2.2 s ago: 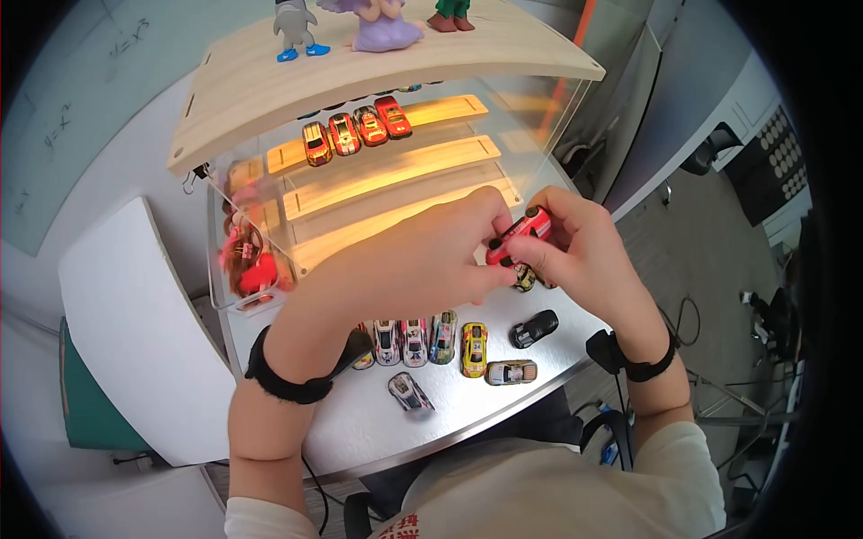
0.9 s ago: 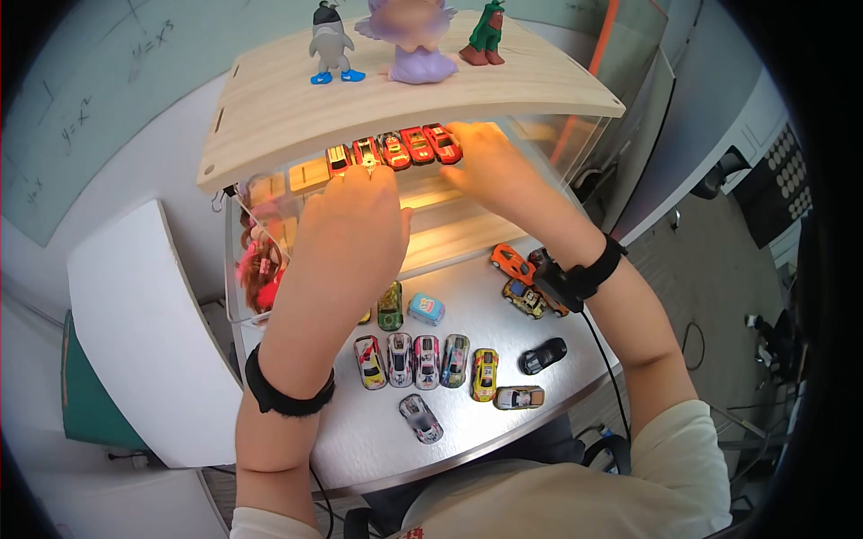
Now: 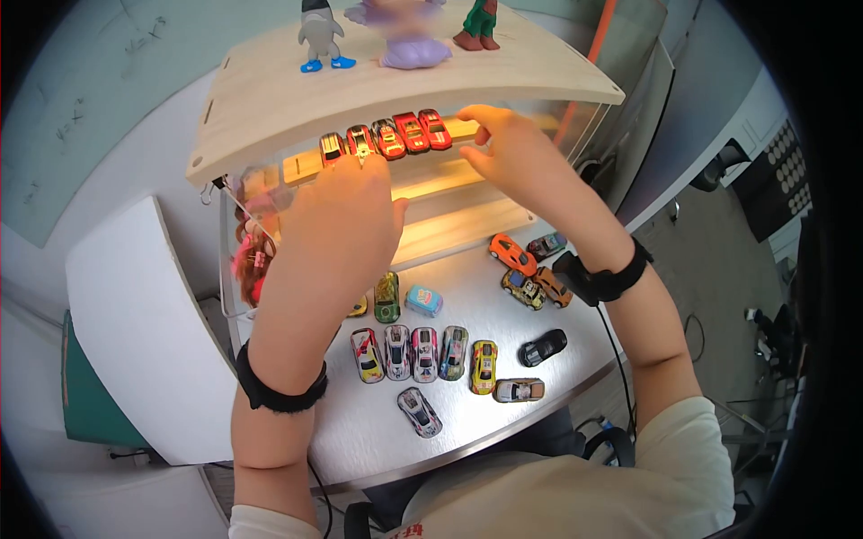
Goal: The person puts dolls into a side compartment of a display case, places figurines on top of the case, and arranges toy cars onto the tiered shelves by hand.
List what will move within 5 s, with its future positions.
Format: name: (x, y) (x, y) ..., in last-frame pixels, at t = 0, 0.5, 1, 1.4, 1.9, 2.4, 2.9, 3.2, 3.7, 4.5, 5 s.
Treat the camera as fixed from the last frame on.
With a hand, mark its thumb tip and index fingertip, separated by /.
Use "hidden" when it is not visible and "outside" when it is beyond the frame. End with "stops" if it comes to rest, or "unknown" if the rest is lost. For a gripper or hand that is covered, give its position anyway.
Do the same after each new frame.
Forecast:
left hand: (398, 203)/(372, 173) (395, 203)/(367, 174) (387, 206)/(377, 165) (412, 224)/(419, 175) (491, 314)/(525, 279) (439, 211)/(465, 189) (428, 278)/(439, 211) (455, 313)/(459, 249) (405, 384)/(409, 334) (422, 338)/(414, 304) (401, 391)/(380, 348)
right hand: (465, 150)/(462, 112) (515, 259)/(510, 233) (621, 306)/(618, 284) (598, 327)/(601, 293) (606, 311)/(604, 297) (608, 308)/(606, 300) (610, 309)/(607, 300) (611, 310)/(608, 303) (608, 314)/(606, 310) stops

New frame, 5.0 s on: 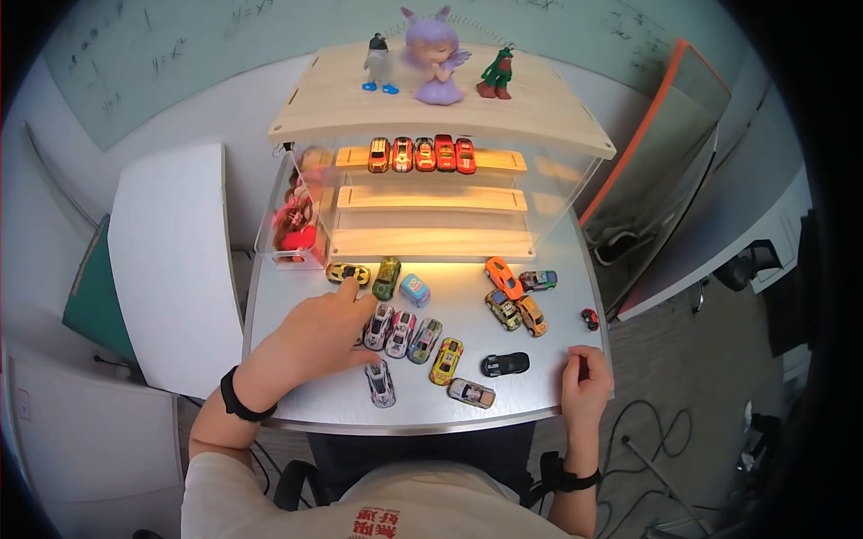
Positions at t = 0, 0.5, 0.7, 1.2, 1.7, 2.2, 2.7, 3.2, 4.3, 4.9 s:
white, yellow and red toy car: (357, 321) (357, 321) (357, 321) hidden hidden hidden hidden (355, 336) hidden (379, 230)
white toy car with black markings: (379, 326) (379, 326) (379, 326) (379, 326) (379, 326) (379, 326) (379, 326) (374, 336) (414, 250) (410, 239)
left hand: (370, 354)/(365, 312) (355, 347)/(357, 312) (345, 346)/(348, 306) (354, 347)/(365, 307) (359, 350)/(378, 303) (351, 353)/(376, 304) (351, 363)/(371, 319) (350, 359)/(371, 315) (391, 258)/(389, 227) (418, 287)/(413, 258)

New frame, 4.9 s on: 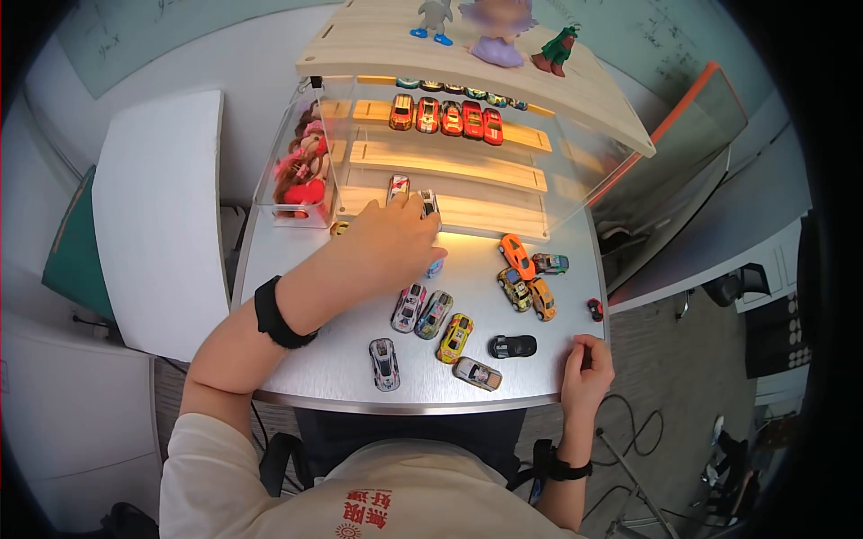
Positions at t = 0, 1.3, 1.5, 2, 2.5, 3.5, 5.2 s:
white and pink toy car: (409, 307) hidden hidden (443, 278) (451, 217) (456, 220) (449, 200)
left hand: (432, 257)/(428, 225) (405, 316)/(421, 287) (405, 316)/(419, 291) (426, 268)/(443, 260) (444, 206)/(452, 192) (448, 247)/(448, 217) (450, 250)/(456, 211)

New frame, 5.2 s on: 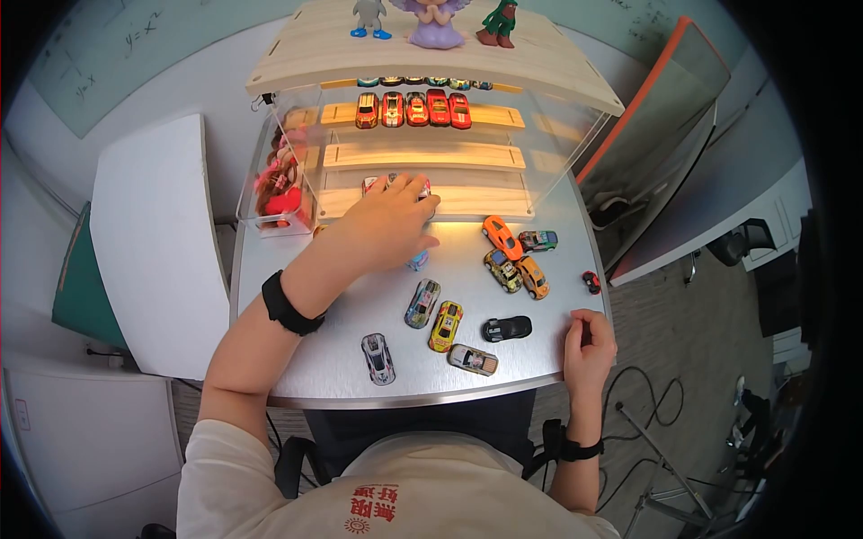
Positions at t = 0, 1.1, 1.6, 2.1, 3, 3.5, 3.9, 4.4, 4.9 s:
left hand: (431, 239)/(433, 200) (435, 261)/(429, 218) (415, 237)/(408, 192) (411, 238)/(392, 197) (437, 247)/(432, 205) (440, 250)/(438, 206) (416, 243)/(410, 195) (411, 235)/(406, 186) (407, 236)/(397, 191)

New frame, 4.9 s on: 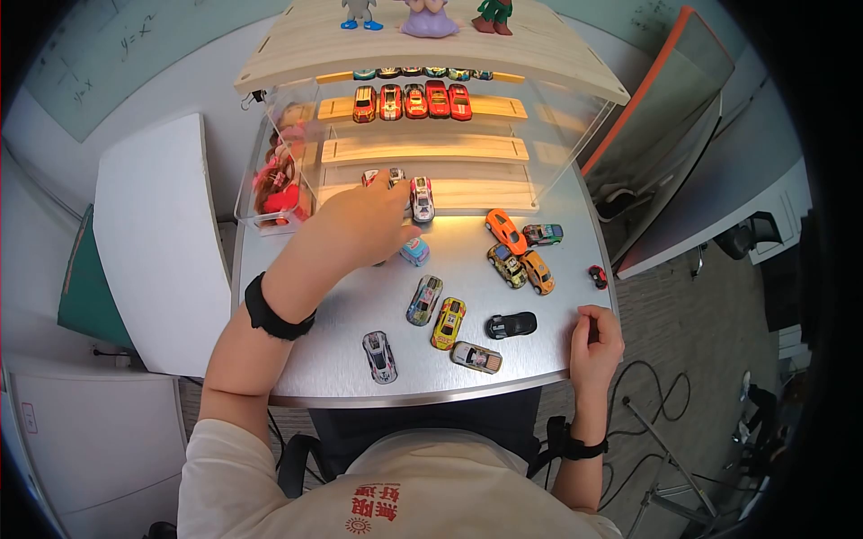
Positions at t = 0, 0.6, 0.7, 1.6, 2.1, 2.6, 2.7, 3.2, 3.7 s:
silver and white toy race car: (380, 357) (380, 357) (380, 357) (380, 357) (380, 357) (395, 346) (396, 347) (462, 225) hidden
left hand: (408, 231)/(397, 186) (422, 261)/(420, 216) (424, 262)/(425, 216) (363, 323)/(376, 294) (365, 355)/(383, 333) (391, 368)/(383, 320) (394, 370)/(387, 323) (450, 243)/(455, 199) (448, 216)/(450, 187)

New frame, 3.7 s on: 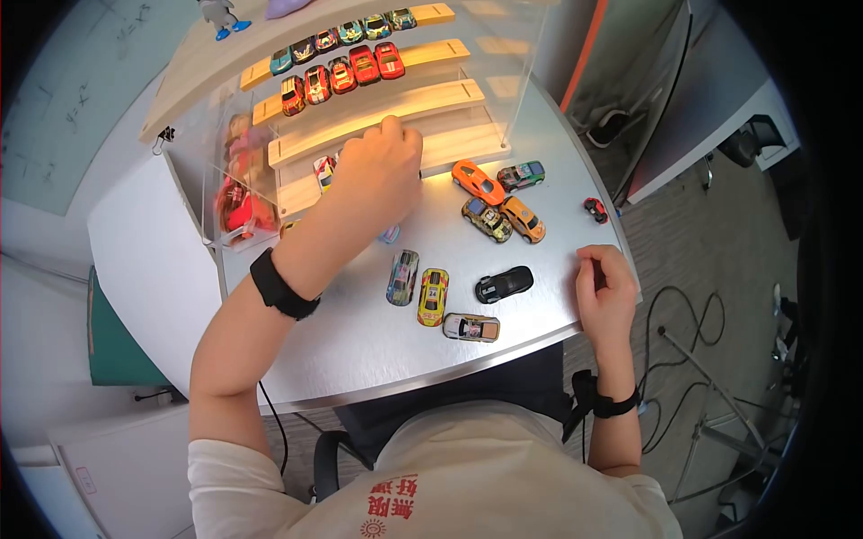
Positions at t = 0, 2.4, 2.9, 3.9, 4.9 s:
white and pink toy car: (372, 169) (372, 169) (370, 148) (372, 156) (372, 156)
left hand: (410, 182)/(403, 152) (426, 233)/(405, 170) (419, 217)/(393, 158) (371, 241)/(373, 211) (389, 229)/(403, 200)

